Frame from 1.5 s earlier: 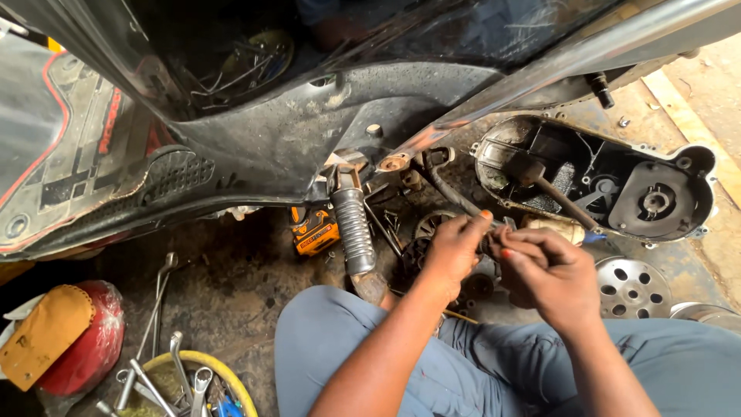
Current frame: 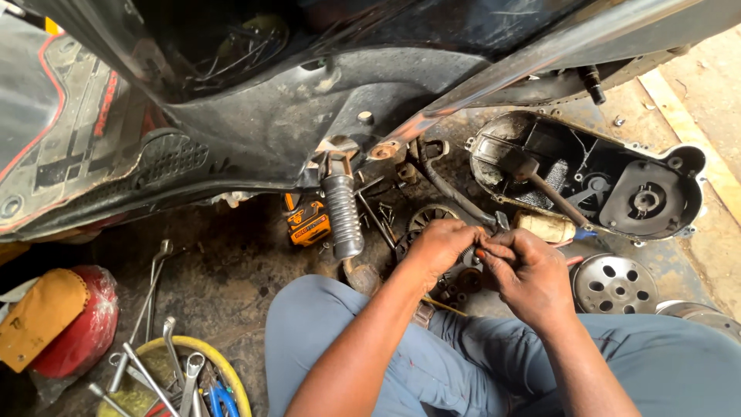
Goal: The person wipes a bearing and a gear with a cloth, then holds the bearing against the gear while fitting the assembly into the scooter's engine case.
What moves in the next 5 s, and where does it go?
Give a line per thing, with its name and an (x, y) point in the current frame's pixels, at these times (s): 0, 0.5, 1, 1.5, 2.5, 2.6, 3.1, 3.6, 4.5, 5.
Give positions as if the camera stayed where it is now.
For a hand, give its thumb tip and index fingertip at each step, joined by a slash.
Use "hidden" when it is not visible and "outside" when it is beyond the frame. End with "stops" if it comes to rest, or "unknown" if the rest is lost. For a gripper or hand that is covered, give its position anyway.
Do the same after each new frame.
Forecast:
metal starter pinion gear assembly: (475, 250) (465, 238) (484, 227) (476, 231) (478, 269) (480, 265) (462, 251) (468, 249) (488, 253) (483, 251)
dirty brown cloth: (494, 261) (509, 287) (491, 290) (532, 261) (502, 302) (511, 283) (494, 287) (509, 298) (499, 299) (501, 300)
left hand: (474, 232)/(480, 243) (471, 220)/(473, 221) (494, 250)/(481, 210) (481, 248)/(477, 214) (489, 278)/(480, 257) (488, 277)/(482, 256) (470, 262)/(470, 243) (480, 263)/(472, 231) (472, 229)/(475, 226) (472, 226)/(477, 225)
right hand: (484, 256)/(492, 249) (503, 250)/(505, 252) (497, 249)/(486, 228) (562, 245)/(560, 218) (507, 243)/(504, 235) (520, 238)/(518, 227) (496, 262)/(498, 251) (510, 266)/(515, 236) (483, 272)/(482, 244) (490, 269)/(489, 247)

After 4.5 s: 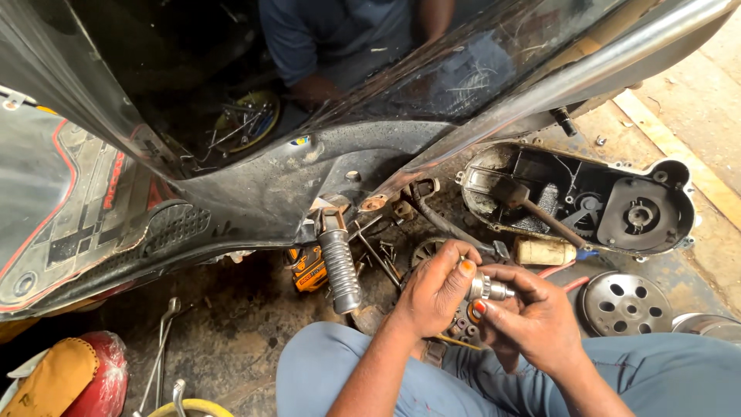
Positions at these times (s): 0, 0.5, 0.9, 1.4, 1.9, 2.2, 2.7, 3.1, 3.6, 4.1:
metal starter pinion gear assembly: (486, 287) (482, 285) (478, 281) (468, 263) (471, 258) (470, 258) (480, 255) (478, 263) (488, 281) hidden
dirty brown cloth: (501, 332) (504, 333) (504, 308) (510, 316) (478, 311) (511, 298) (512, 283) (495, 323) (494, 342) (522, 326)
left hand: (468, 265)/(472, 262) (468, 262)/(473, 260) (459, 250)/(472, 262) (443, 241)/(455, 250) (451, 237)/(461, 259) (445, 243)/(463, 254) (467, 270)/(483, 241) (476, 287)/(485, 247) (493, 300)/(490, 252) (516, 329)/(509, 290)
right hand: (484, 306)/(481, 278) (491, 302)/(488, 280) (490, 299)/(495, 271) (532, 293)/(533, 270) (478, 303)/(474, 290) (545, 264)/(547, 253) (542, 284)/(541, 254) (522, 294)/(537, 268) (528, 298)/(539, 289) (535, 283)/(541, 271)

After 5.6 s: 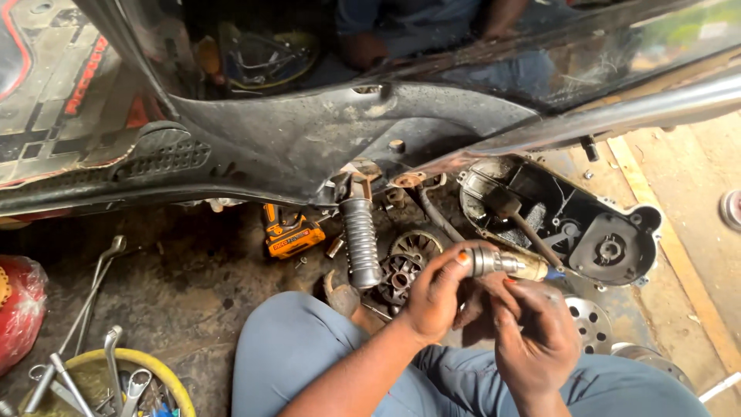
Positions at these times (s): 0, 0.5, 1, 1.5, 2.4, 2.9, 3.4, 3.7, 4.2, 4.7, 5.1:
metal starter pinion gear assembly: (489, 262) (495, 289) (473, 281) (473, 288) (471, 286) (478, 301) (489, 297) (481, 296) (461, 284) (472, 298) (462, 280)
dirty brown cloth: (484, 308) (539, 311) (497, 320) (487, 311) (489, 308) (491, 331) (485, 336) (492, 338) (475, 333) (484, 335) (484, 335)
left hand: (458, 257)/(485, 250) (500, 301)/(497, 279) (459, 253)/(486, 256) (470, 262)/(484, 273) (456, 258)/(477, 271) (481, 275)/(483, 279) (489, 278)/(487, 278) (483, 276)/(487, 277) (453, 256)/(467, 269) (474, 264)/(463, 267) (462, 260)/(469, 261)
right hand: (503, 303)/(518, 286) (596, 270)/(589, 270) (526, 295)/(518, 286) (500, 307)/(496, 288) (500, 312)/(502, 296) (491, 318)/(492, 302) (490, 322)/(494, 308) (489, 313)/(493, 308) (472, 308)/(483, 288) (483, 306)/(483, 293) (483, 309)/(480, 297)

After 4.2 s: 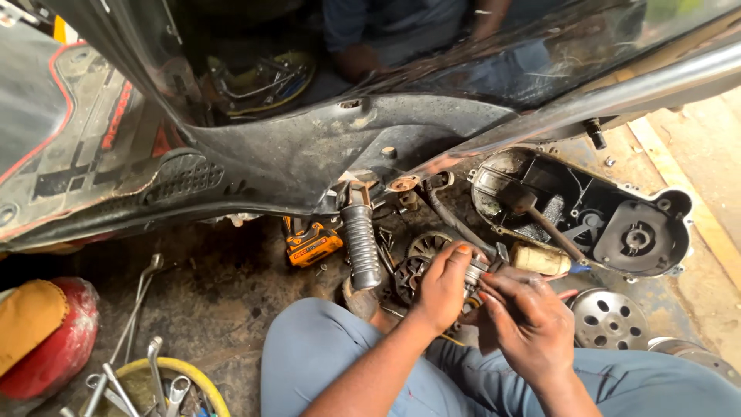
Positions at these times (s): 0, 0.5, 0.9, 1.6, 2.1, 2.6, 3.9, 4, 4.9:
metal starter pinion gear assembly: (474, 276) (484, 289) (475, 273) (459, 268) (485, 273) (471, 278) (465, 285) (463, 283) (468, 281)
dirty brown cloth: (489, 324) (497, 326) (499, 326) (513, 321) (502, 301) (494, 323) (505, 295) (502, 296) (500, 320)
left hand: (463, 249)/(479, 260) (482, 255)/(474, 259) (473, 252)/(481, 253) (450, 234)/(471, 252) (473, 246)/(488, 258) (464, 246)/(487, 266) (452, 249)/(475, 265) (451, 246)/(474, 262) (456, 243)/(468, 253)
right hand: (484, 299)/(492, 278) (495, 296)/(493, 283) (495, 299)/(492, 287) (508, 294)/(507, 280) (508, 286)/(511, 271) (493, 294)/(491, 282) (489, 295)/(495, 280) (488, 295)/(491, 280) (499, 288)/(498, 274)

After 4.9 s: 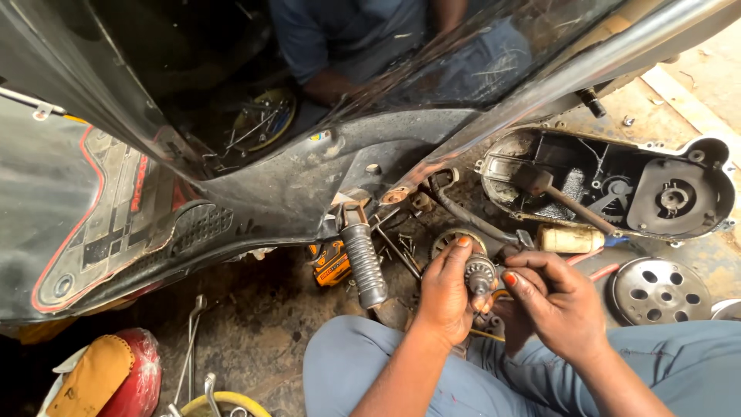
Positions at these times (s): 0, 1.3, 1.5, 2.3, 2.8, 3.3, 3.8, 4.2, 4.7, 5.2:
metal starter pinion gear assembly: (480, 277) (495, 259) (506, 264) (502, 265) (507, 267) (503, 269) (502, 271) (504, 271) (519, 253) (521, 253)
dirty brown cloth: (518, 313) (594, 263) stops
left hand: (462, 240)/(477, 248) (466, 242)/(480, 237) (487, 250)/(497, 241) (482, 246)/(491, 241) (493, 252)/(498, 246) (478, 238)/(495, 255) (477, 236)/(486, 260) (480, 235)/(485, 256) (498, 261)/(504, 240) (507, 261)/(503, 245)
right hand: (514, 280)/(511, 265) (509, 281)/(509, 249) (515, 281)/(518, 259) (513, 286)/(525, 257) (509, 286)/(515, 258) (517, 287)/(523, 258) (516, 290)/(521, 260) (520, 288)/(525, 259) (537, 270)/(536, 248) (540, 269)/(539, 247)

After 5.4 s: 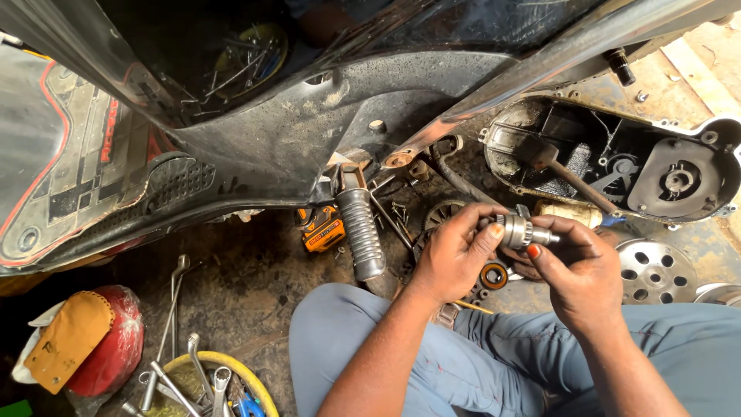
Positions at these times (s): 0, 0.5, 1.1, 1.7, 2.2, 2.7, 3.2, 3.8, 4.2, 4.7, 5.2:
metal starter pinion gear assembly: (519, 232) (513, 236) (511, 235) (508, 235) (510, 241) stops
left hand: (501, 231)/(504, 216) (487, 222)/(493, 215) (485, 221)/(490, 216) (485, 221)/(491, 216) (490, 224)/(493, 220) (493, 227)/(495, 221) (493, 227)/(494, 222) (486, 224)/(490, 222) stops
right hand: (535, 249)/(538, 223) (532, 257)/(549, 223) (529, 256)/(545, 221) (516, 261)/(539, 219) (515, 263)/(529, 232) (518, 260)/(529, 237) (523, 251)/(521, 243) (518, 257)/(526, 235) (522, 259)/(543, 222) (517, 258)/(526, 233) (515, 259)/(530, 233)

